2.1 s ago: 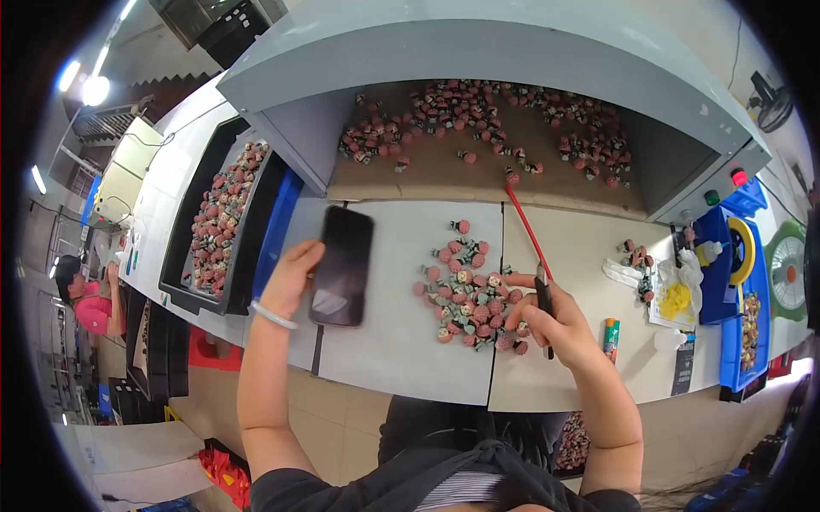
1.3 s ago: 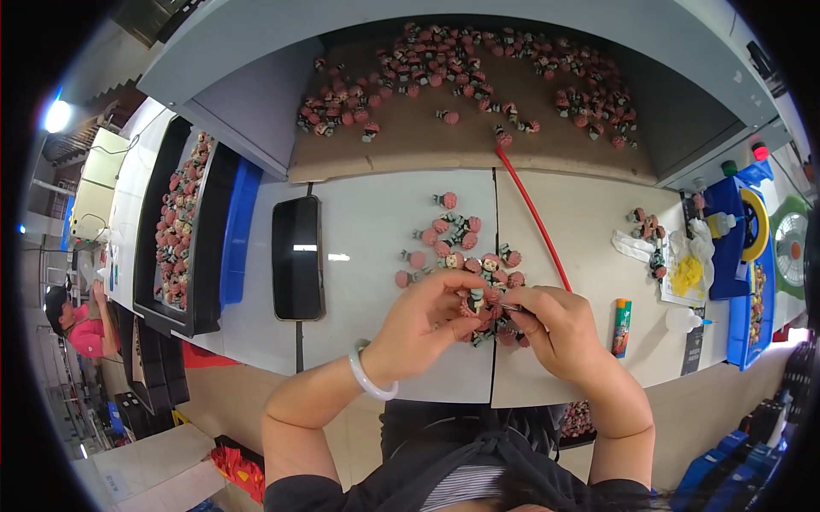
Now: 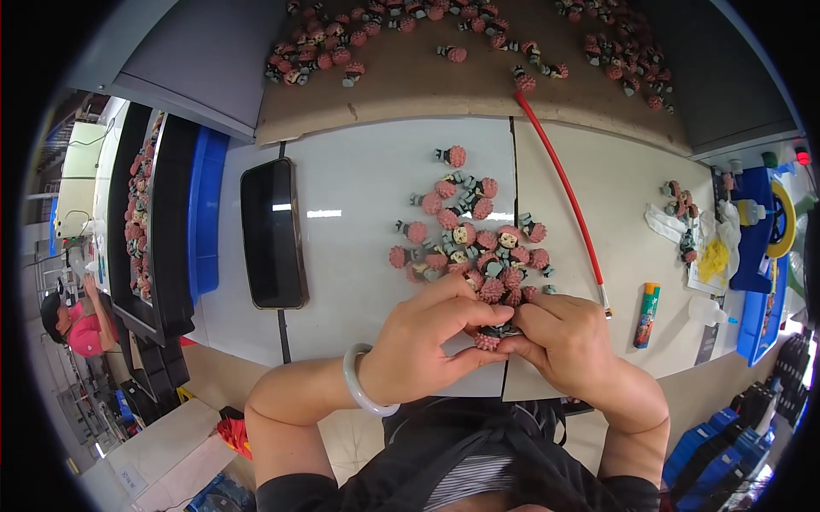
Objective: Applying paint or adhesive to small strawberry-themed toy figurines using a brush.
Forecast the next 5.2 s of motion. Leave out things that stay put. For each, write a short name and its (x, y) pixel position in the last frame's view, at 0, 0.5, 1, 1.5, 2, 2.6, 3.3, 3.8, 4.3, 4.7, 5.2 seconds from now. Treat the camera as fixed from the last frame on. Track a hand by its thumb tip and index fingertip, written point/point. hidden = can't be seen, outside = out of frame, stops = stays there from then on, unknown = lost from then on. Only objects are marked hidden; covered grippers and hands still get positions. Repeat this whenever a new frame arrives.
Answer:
long red paintbrush: (569, 193) (569, 193) (569, 193) (569, 193) (569, 193) (569, 193) (561, 197) (671, 332) (600, 200) (569, 196) (569, 196)
black craft knife: (514, 330) (511, 335) (519, 336) (515, 334) (510, 328) (509, 333) (594, 263) (631, 340) (621, 259) (528, 326) (524, 331)
pink strawberry toy figurine: (489, 337) (486, 339) (487, 339) (485, 339) (484, 333) (485, 338) (485, 321) (492, 330) (485, 318) (494, 319) (498, 340)
left hand: (498, 358)/(503, 310) (494, 361)/(503, 314) (498, 360)/(498, 318) (491, 352)/(491, 323) (493, 346)/(483, 316) (490, 348)/(482, 328) (497, 346)/(491, 306) (497, 344)/(488, 319) (495, 338)/(506, 295) (493, 345)/(509, 294) (500, 364)/(516, 317)
right hand: (498, 348)/(525, 328) (499, 350)/(525, 330) (498, 347)/(535, 333) (498, 347)/(529, 332) (503, 340)/(521, 322) (499, 347)/(525, 332) (590, 262)/(599, 251) (589, 310)/(599, 307) (617, 256)/(623, 256) (515, 334)/(531, 317) (500, 347)/(538, 329)

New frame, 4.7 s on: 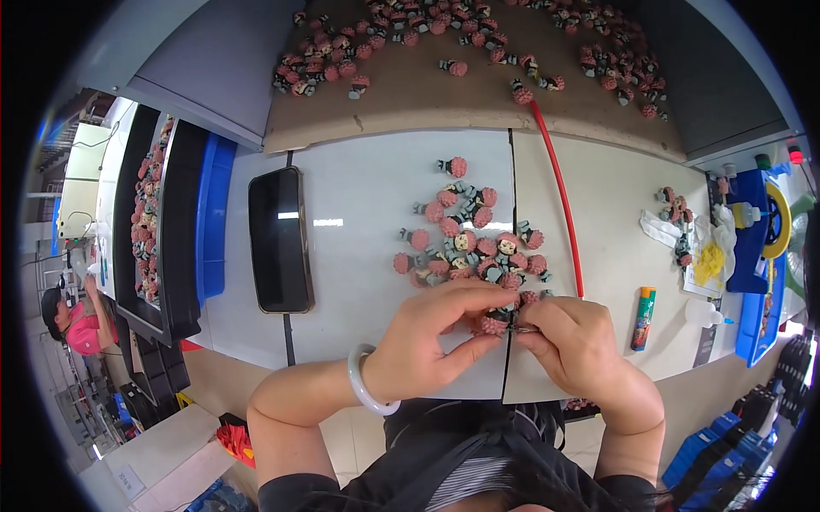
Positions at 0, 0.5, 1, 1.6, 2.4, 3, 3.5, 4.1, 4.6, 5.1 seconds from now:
black craft knife: (527, 329) (523, 334) (518, 338) (521, 343) (514, 345) stops
pink strawberry toy figurine: (495, 321) (498, 341) (495, 343) stops
left hand: (493, 347)/(508, 297) (500, 365)/(515, 319) (497, 369)/(500, 319) (498, 367)/(507, 323) (494, 364)/(503, 321) (492, 359)/(503, 319) (495, 367)/(501, 322) (493, 370)/(501, 322) (493, 374)/(502, 326) (490, 362)/(500, 323)
right hand: (514, 336)/(530, 320) (500, 349)/(536, 331) (495, 353)/(532, 336) (506, 357)/(534, 340) (506, 356)/(530, 341) (504, 352)/(528, 337) (504, 357)/(529, 340) (499, 356)/(532, 342) (498, 361)/(535, 346) (498, 354)/(534, 343)

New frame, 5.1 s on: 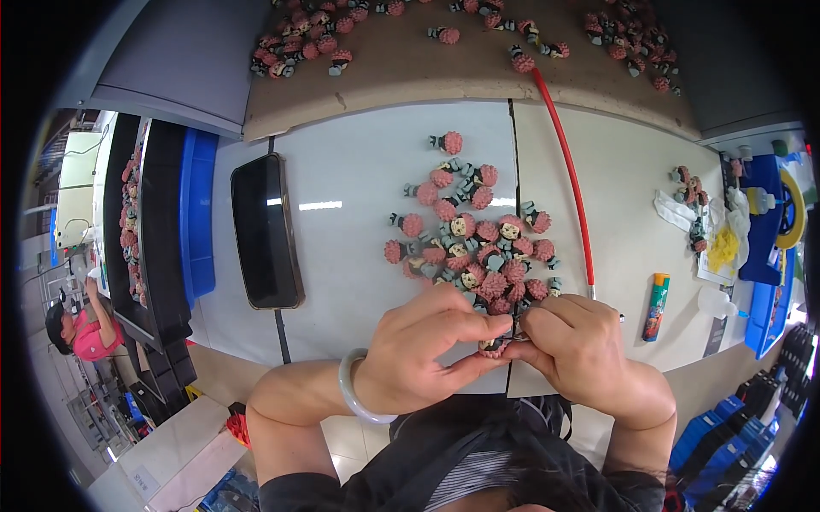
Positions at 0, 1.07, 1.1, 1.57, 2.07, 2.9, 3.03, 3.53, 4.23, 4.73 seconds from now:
black craft knife: (519, 338) (525, 337) (525, 337) (522, 341) (524, 343) (527, 324) (525, 323) (523, 324) (537, 319) (532, 324)
pink strawberry toy figurine: (493, 346) (499, 341) (500, 341) (500, 344) (502, 340) (497, 329) (496, 326) (497, 327) (500, 322) (508, 325)
left hand: (494, 359)/(505, 320) (496, 364)/(503, 318) (496, 363)/(503, 318) (497, 368)/(503, 320) (495, 362)/(502, 314) (490, 352)/(489, 314) (483, 346)/(486, 320) (488, 348)/(482, 323) (495, 348)/(492, 297) (491, 350)/(506, 296)
right hand: (503, 349)/(542, 339) (508, 355)/(543, 331) (508, 355)/(543, 331) (504, 355)/(543, 337) (506, 357)/(543, 335) (508, 339)/(545, 323) (509, 337)/(542, 321) (508, 340)/(539, 321) (513, 340)/(544, 318) (510, 346)/(546, 322)

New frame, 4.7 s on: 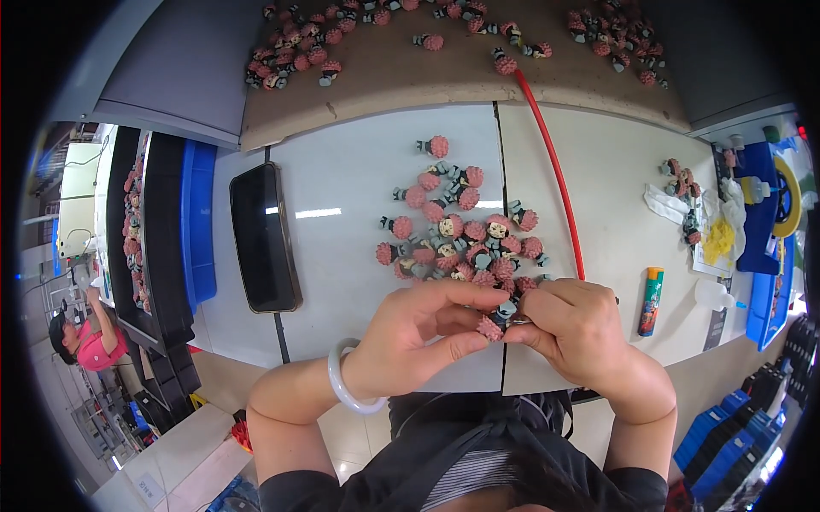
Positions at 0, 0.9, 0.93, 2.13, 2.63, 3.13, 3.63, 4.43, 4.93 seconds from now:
long red paintbrush: (562, 183) (576, 185) (589, 173) (549, 182) stops
black craft knife: (520, 320) (594, 252) (601, 250) (612, 260) (581, 283) (516, 324) (515, 325) (514, 330) (518, 333)
pink strawberry toy figurine: (496, 321) (477, 303) (475, 304) (474, 303) (474, 304) (490, 320) (489, 327) (491, 329) (493, 333)
left hand: (480, 346)/(493, 293) (468, 325)/(484, 284) (470, 327)/(486, 287) (472, 320)/(486, 291) (474, 326)/(478, 286) (487, 353)/(491, 296) (494, 361)/(497, 299) (492, 362)/(497, 303) (488, 360)/(493, 320)
right hand: (500, 342)/(535, 318) (584, 251)/(599, 238) (590, 255)/(602, 242) (586, 252)/(599, 256) (541, 291)/(571, 288) (503, 339)/(521, 315) (498, 347)/(528, 324) (496, 347)/(530, 325) (498, 356)/(529, 325)

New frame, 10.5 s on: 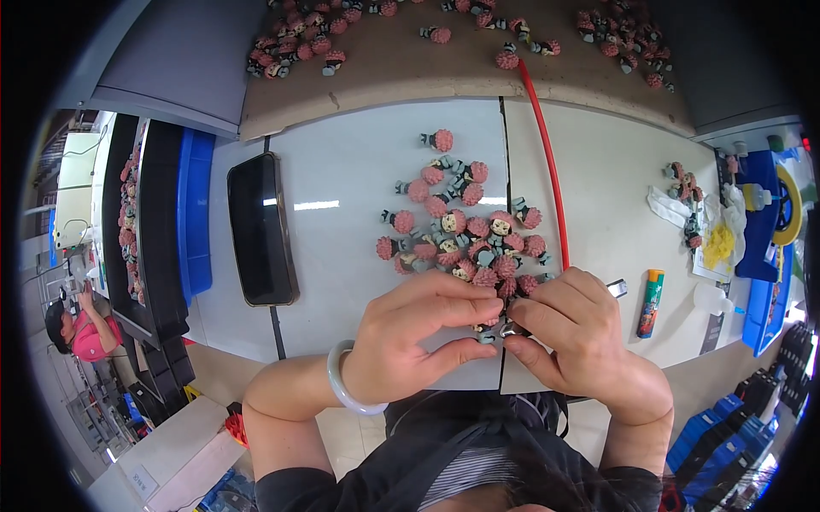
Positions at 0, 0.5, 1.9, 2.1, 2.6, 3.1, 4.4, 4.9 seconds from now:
long red paintbrush: (553, 178) (553, 178) (553, 178) (553, 178) (563, 173) (704, 335) (597, 164) (597, 164)
black craft knife: (520, 329) (520, 330) (518, 323) (527, 306) (593, 251) (655, 329) (528, 311) (521, 310)
pink strawberry toy figurine: (487, 329) (488, 330) (488, 319) (485, 303) (487, 291) (487, 300) (490, 308) (493, 311)
left hand: (485, 352)/(493, 305) (485, 354)/(492, 308) (483, 346)/(483, 302) (481, 334)/(483, 283) (486, 317)/(498, 265) (483, 323)/(492, 277) (474, 307)/(497, 284) (483, 332)/(497, 291)
right hand: (508, 340)/(518, 314) (509, 342)/(520, 318) (503, 336)/(517, 308) (518, 315)/(525, 285) (587, 260)/(597, 242) (614, 316)/(617, 319) (529, 313)/(536, 298) (505, 327)/(529, 308)

